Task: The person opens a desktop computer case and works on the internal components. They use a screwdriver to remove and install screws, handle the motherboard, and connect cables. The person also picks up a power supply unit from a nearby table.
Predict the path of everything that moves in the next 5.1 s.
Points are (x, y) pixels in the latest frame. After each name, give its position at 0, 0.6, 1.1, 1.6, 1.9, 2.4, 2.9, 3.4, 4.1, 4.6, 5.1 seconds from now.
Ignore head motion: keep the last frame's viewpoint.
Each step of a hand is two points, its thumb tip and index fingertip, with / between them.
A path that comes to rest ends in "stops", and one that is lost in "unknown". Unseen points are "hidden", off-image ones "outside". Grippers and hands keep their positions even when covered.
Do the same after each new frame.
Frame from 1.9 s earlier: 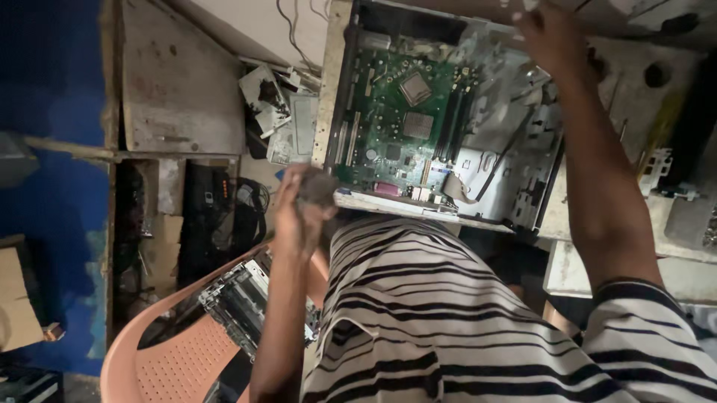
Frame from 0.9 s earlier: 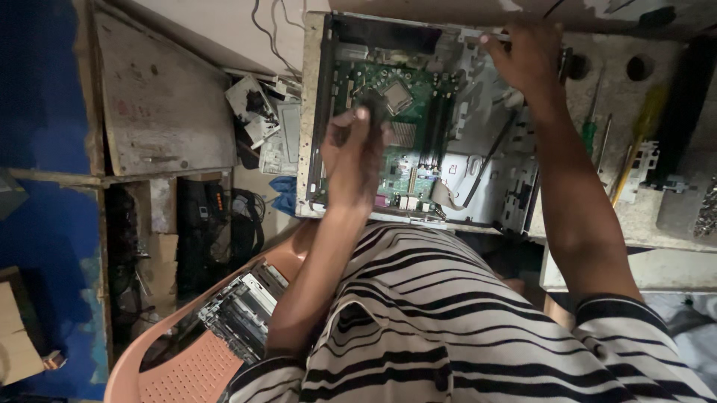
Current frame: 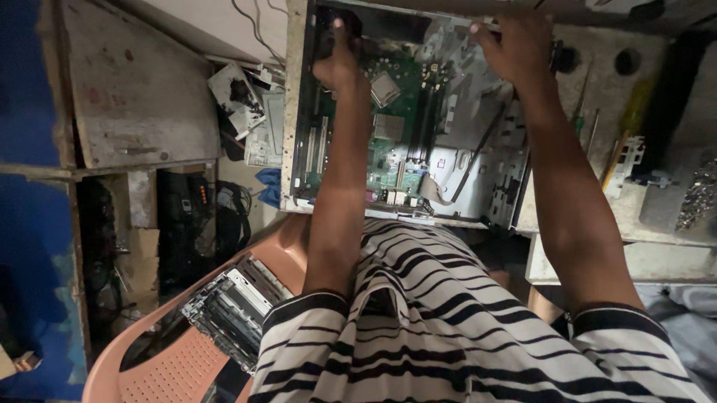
open desktop computer case: (417, 115) (418, 115) (418, 114) (418, 113) (419, 112) (424, 110) (420, 112) (417, 111) (412, 105) (405, 74) (392, 69)
small black computer speaker: (345, 27) (344, 27) (344, 28) (345, 29) (344, 28) (347, 26) (346, 28) (346, 29) (345, 29) (332, 19) (334, 19)
left hand: (333, 9)/(341, 27) (333, 13)/(338, 25) (336, 10)/(339, 20) (340, 7)/(333, 5) (342, 4)/(333, 3) (351, 1)/(347, 4) (345, 1)/(343, 5) (339, 1)/(341, 8) (319, 1)/(328, 5) outside outside
right hand: (472, 28)/(488, 18) (471, 27)/(490, 28) (471, 23)/(487, 12) (470, 27)/(491, 25) (474, 25)/(491, 21) (479, 25)/(494, 17) (477, 27)/(486, 16) (471, 22)/(479, 16) (422, 35)/outside outside outside

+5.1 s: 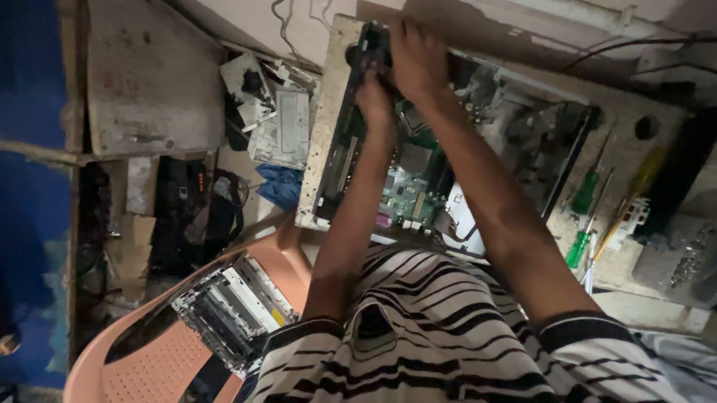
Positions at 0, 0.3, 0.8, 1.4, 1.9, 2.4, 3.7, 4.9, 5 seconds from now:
open desktop computer case: (448, 146) (453, 148) (458, 164) (461, 172) (468, 203) (467, 223) (455, 211) (448, 192) (447, 192)
small black computer speaker: (379, 56) (376, 75) stops
small white stick-like piece: hidden hidden hidden hidden hidden hidden hidden (317, 151) (307, 181)
left hand: (369, 54)/(387, 53) (380, 114)/(376, 90) (391, 66)/(406, 30) (385, 83)/(385, 33) (350, 206)/(354, 177) (360, 242)/(358, 217) (357, 224)/(352, 200) (324, 153)/(322, 150) (316, 183)/(316, 180)
right hand: (399, 37)/(395, 6) (391, 60)/(396, 23) (429, 106)/(456, 54) (477, 141)/(515, 106) (543, 284)/(574, 275) (572, 295)/(588, 284) (582, 271)/(568, 252) (544, 256)/(558, 247) (543, 259)/(557, 250)

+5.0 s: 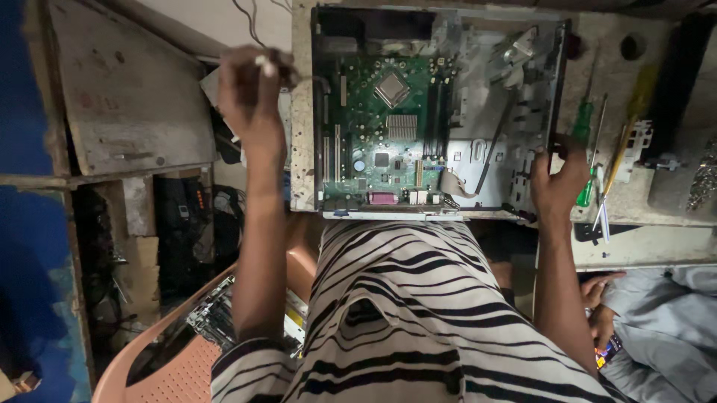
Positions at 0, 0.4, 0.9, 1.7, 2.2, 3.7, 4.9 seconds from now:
open desktop computer case: (432, 113) (436, 115) (439, 115) (449, 118) (449, 117) (450, 117) (458, 119)
small white stick-like piece: (261, 60) (268, 133) (327, 157) hidden hidden hidden hidden
left hand: (272, 62)/(271, 58) (269, 138)/(273, 134) (328, 149)/(323, 142) (357, 52)/(357, 55) (358, 56)/(361, 55) (370, 65)/(361, 67) (380, 41)/(372, 46)
right hand: (543, 152)/(556, 139) (538, 155)/(552, 142) (540, 155)/(554, 142) (558, 157)/(570, 143) (559, 160)/(570, 146) (559, 157)/(574, 144) (564, 159)/(579, 144)

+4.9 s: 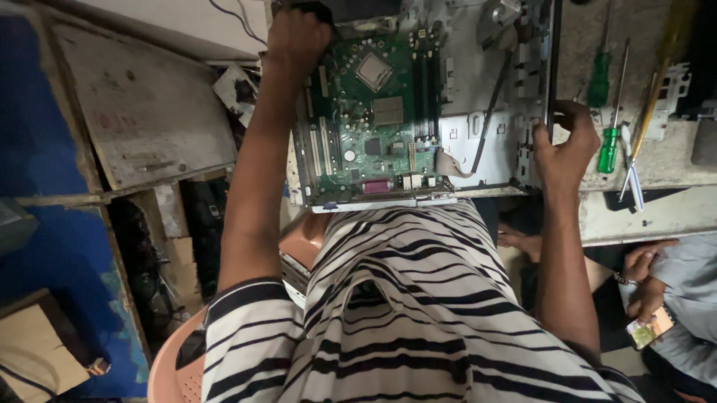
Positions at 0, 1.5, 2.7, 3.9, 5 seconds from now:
left hand: (324, 24)/(317, 31) (329, 34)/(321, 40) (331, 40)/(327, 44) (323, 30)/(320, 33) (310, 35)/(314, 23)
right hand: (542, 126)/(557, 107) (546, 124)/(563, 107) (545, 124)/(563, 107) (538, 115)/(557, 98) (523, 118)/(551, 93)

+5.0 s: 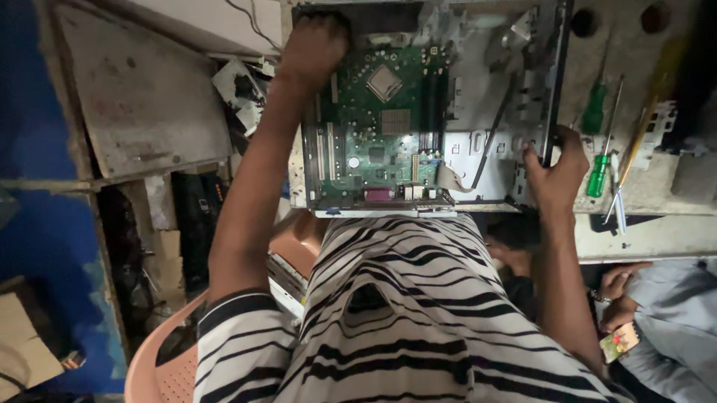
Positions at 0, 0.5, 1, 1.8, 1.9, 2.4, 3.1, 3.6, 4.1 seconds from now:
open desktop computer case: (429, 107) (419, 97) stops
left hand: (333, 49)/(338, 39) (262, 91)/(261, 83) (245, 97)/(246, 94) (235, 97)/(237, 95) (232, 97)/(234, 95) (235, 96)/(239, 94) (234, 97)/(234, 94) (232, 97)/(233, 94) (240, 93)/(234, 87)
right hand: (529, 146)/(557, 126) (345, 103)/(336, 83) (343, 63)/(339, 59) (317, 65)/(315, 60) (316, 64)/(313, 59) (328, 60)/(325, 60) (315, 53)/(299, 43) (313, 57)/(306, 48) (319, 66)/(318, 57)

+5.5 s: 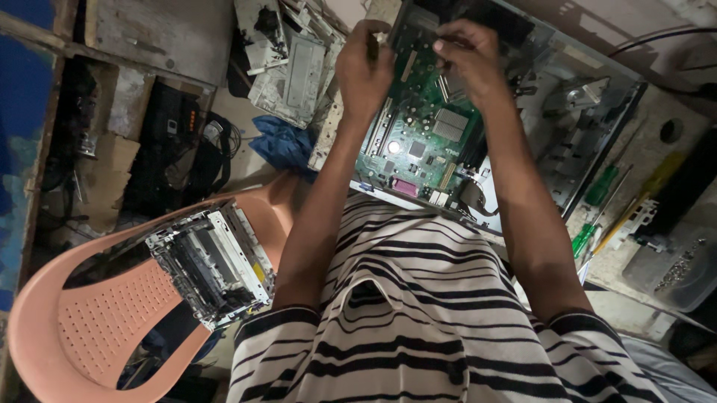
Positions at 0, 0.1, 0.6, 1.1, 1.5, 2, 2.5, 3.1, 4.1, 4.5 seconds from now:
small white stick-like piece: (381, 37) (388, 38) (417, 37) (413, 22) (396, 22) (362, 19) (358, 19) stops
left hand: (384, 44)/(383, 29) (395, 45)/(392, 28) (422, 37)/(421, 26) (418, 24)/(414, 12) (402, 18)/(402, 15) (368, 15)/(373, 15) (364, 14)/(368, 15) (363, 13)/(365, 13) stops
right hand: (437, 46)/(438, 35) (435, 46)/(437, 36) (432, 47)/(430, 47) (434, 40)/(435, 28) (439, 34)/(440, 28) (429, 48)/(428, 45) (426, 41)/(425, 40) (427, 40)/(422, 33) (424, 39)/(425, 20) (415, 54)/(415, 26)

